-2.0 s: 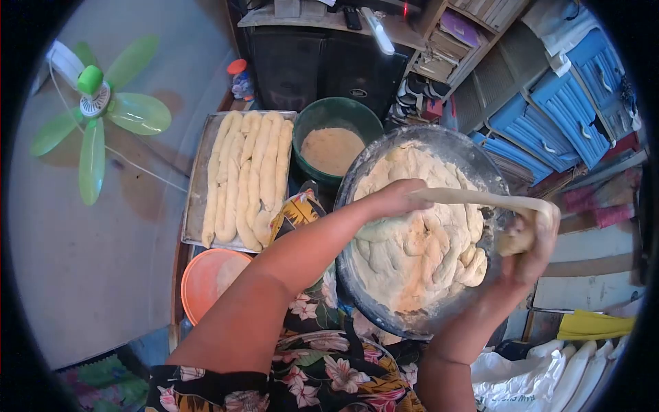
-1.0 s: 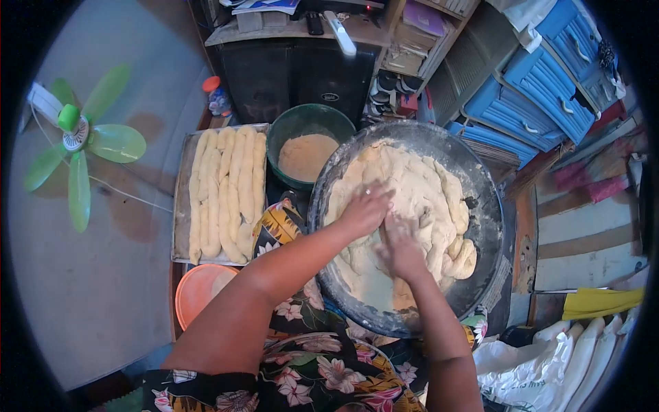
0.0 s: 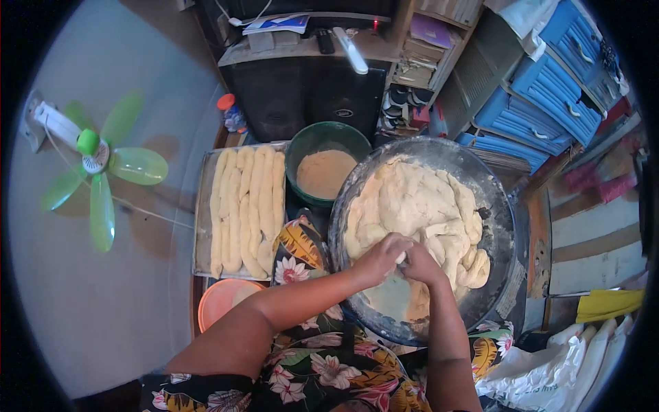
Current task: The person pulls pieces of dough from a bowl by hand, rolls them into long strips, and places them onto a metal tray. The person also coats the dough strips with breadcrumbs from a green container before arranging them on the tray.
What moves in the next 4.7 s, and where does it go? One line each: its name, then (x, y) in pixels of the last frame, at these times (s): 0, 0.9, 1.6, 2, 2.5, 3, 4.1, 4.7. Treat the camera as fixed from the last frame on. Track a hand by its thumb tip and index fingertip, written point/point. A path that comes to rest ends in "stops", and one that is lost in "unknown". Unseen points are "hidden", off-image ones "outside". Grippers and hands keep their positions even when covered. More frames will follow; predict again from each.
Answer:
long dough strip: (402, 257) (440, 263) (444, 276) (422, 277) (420, 263) (385, 236) (191, 268) (204, 210)
left hand: (394, 269)/(407, 247) (419, 255)/(413, 221) (405, 304)/(415, 282) (430, 287)/(429, 259) (412, 252)/(420, 247) (355, 172)/(370, 158) (156, 284)/(166, 271) (203, 246)/(199, 244)
right hand: (400, 267)/(395, 240) (465, 277)/(465, 260) (473, 274)/(472, 257) (406, 287)/(422, 258) (433, 238)/(444, 222) (386, 287)/(399, 257) (275, 271)/(261, 260) (219, 174)/(212, 164)

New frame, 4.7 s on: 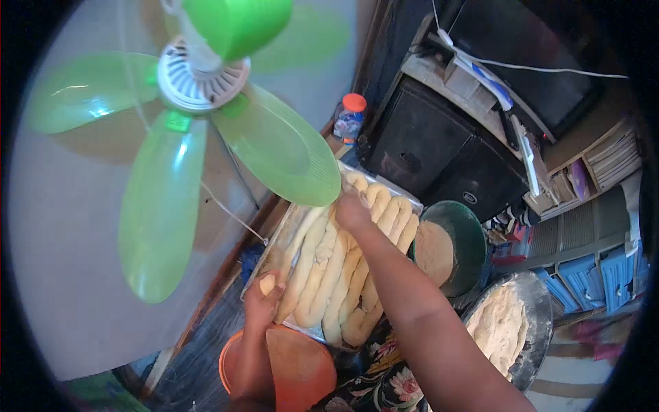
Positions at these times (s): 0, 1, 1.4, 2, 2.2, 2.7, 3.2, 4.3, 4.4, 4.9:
long dough strip: (300, 235) (299, 230) (314, 212) (310, 227) (309, 233) stops
long dough strip: hidden hidden hidden hidden hidden (483, 386) (502, 386) (509, 369) (501, 368) (477, 382)
left hand: (282, 286)/(274, 276) (291, 264)/(269, 236) (304, 228)/(287, 209) (356, 180)/(343, 162) (451, 237)/(440, 211) (471, 375)/(484, 357) (481, 362)/(487, 350) (488, 353)/(495, 340) (488, 353)/(495, 340) (479, 372)/(483, 360)
right hand: (340, 200)/(334, 180) (339, 258)/(336, 223) (472, 336)/(481, 314) (495, 355)/(507, 342) (480, 355)/(497, 343) (495, 376)/(512, 367) (522, 394)/(524, 388) (523, 363)/(522, 354) (506, 360)/(517, 353) (500, 383)/(504, 379)

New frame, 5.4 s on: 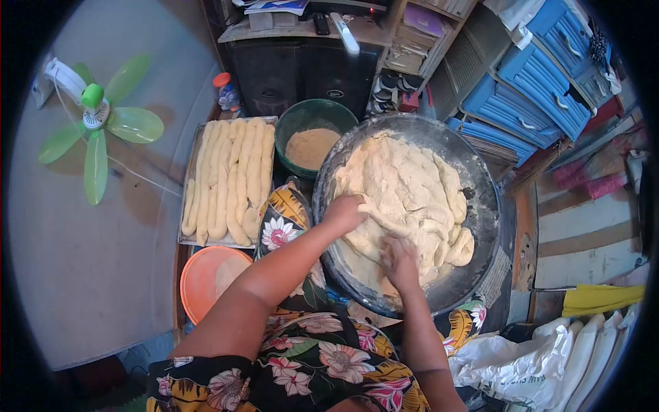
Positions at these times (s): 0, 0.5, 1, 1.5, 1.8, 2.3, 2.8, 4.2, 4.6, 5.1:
long dough strip: (371, 237) (372, 256) (402, 227) (387, 228) (403, 250) (395, 253) (388, 251) (281, 203) (238, 139) (210, 118)
left hand: (374, 221)/(368, 205) (385, 215)/(383, 185) (402, 239)/(406, 221) (368, 231)/(370, 206) (394, 262)/(399, 242) (385, 271)/(388, 263) (357, 250)/(355, 241) (195, 113)/(195, 92) (174, 172)/(168, 169) (194, 168)/(189, 168)
right hand: (382, 257)/(384, 238) (385, 276)/(396, 250) (401, 244)/(413, 223) (415, 243)/(416, 224) (406, 261)/(411, 229) (402, 261)/(404, 229) (410, 257)/(412, 239) (393, 264)/(388, 254) (240, 95)/(237, 90) (241, 146)/(241, 143)

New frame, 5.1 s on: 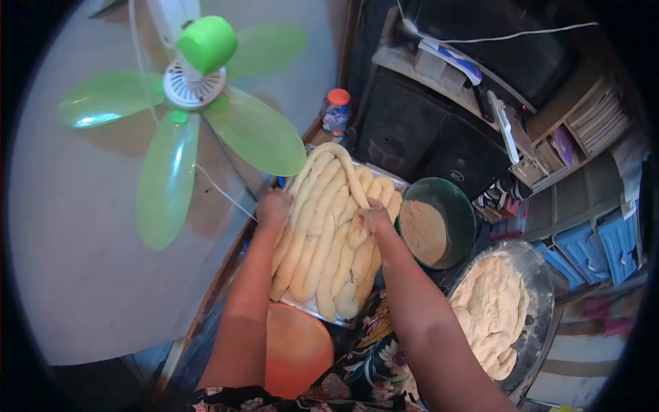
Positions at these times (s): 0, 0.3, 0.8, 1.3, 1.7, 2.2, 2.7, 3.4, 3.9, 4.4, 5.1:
long dough strip: (329, 148) (340, 154) (352, 179) (337, 175) (345, 177) stops
long dough strip: hidden hidden hidden hidden hidden (480, 352) (496, 352) (482, 365) (472, 381) (475, 360) (472, 376)
left hand: (289, 199)/(281, 195) (317, 149)/(311, 143) (334, 180)/(330, 161) (363, 203)/(375, 190) (437, 256)/(439, 230) (467, 354)/(478, 338) (487, 360)/(491, 350) (460, 363)/(484, 346) (460, 353)/(479, 341) (458, 366)/(473, 344) (440, 385)/(455, 376)
right hand: (360, 204)/(359, 199) (366, 205)/(368, 189) (407, 198)/(406, 196) (389, 207)/(397, 202) (454, 261)/(469, 240) (468, 361)/(485, 347) (489, 364)/(500, 350) (504, 364)/(514, 349) (475, 399)/(472, 389) (479, 363)/(483, 354) (479, 380)/(495, 359)

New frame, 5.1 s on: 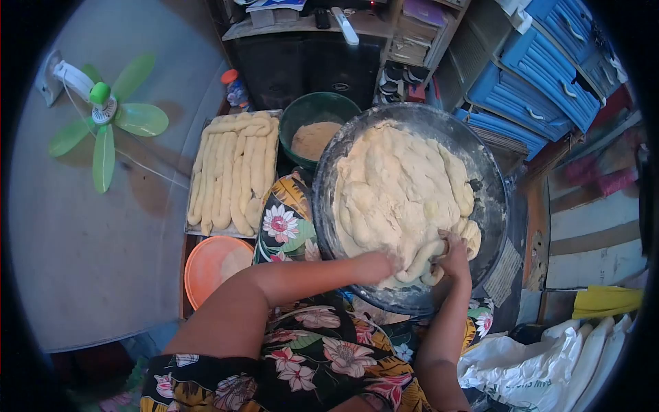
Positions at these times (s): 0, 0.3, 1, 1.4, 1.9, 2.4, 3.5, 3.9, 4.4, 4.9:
long dough strip: (421, 259) (431, 253) (343, 147) (253, 177) (340, 210) (323, 129) (216, 140) (236, 137) (234, 132) (234, 143)
left hand: (384, 277)/(399, 263) (403, 281)/(408, 274) (296, 15)/(300, 17) (186, 98)/(189, 105) (352, 193)/(367, 202) (255, 31)/(276, 43) (233, 162)/(230, 157) (228, 136)/(222, 128) (210, 149)/(210, 140) (218, 155)/(217, 150)
right hand: (434, 262)/(441, 233) (449, 253)/(457, 235) (364, 262)/(368, 253) (376, 257)/(373, 244) (370, 214)/(378, 204) (362, 243)/(366, 227) (236, 137)/(238, 131) (269, 101)/(271, 109) (269, 77)/(273, 79) (262, 143)/(263, 134)

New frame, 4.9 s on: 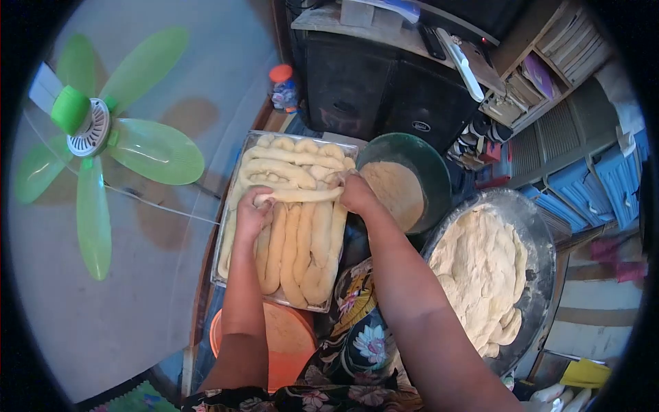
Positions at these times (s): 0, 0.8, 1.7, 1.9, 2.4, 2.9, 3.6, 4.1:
thick dough piece: hidden hidden (517, 339) (519, 335) (511, 336) (493, 344) (521, 373) (492, 338)
left hand: (271, 200)/(270, 192) (270, 178)/(266, 152) (471, 307)/(480, 280) (463, 303)/(476, 279) (466, 298)/(477, 278) (474, 325)/(480, 307) (485, 364)/(494, 337) (470, 311)/(484, 294)
right hand: (333, 193)/(333, 179) (327, 193)/(330, 173) (460, 306)/(476, 286) (509, 311)/(522, 304) (512, 332)/(523, 325) (522, 323)/(527, 318) (533, 358)/(544, 335) (493, 332)/(505, 322)

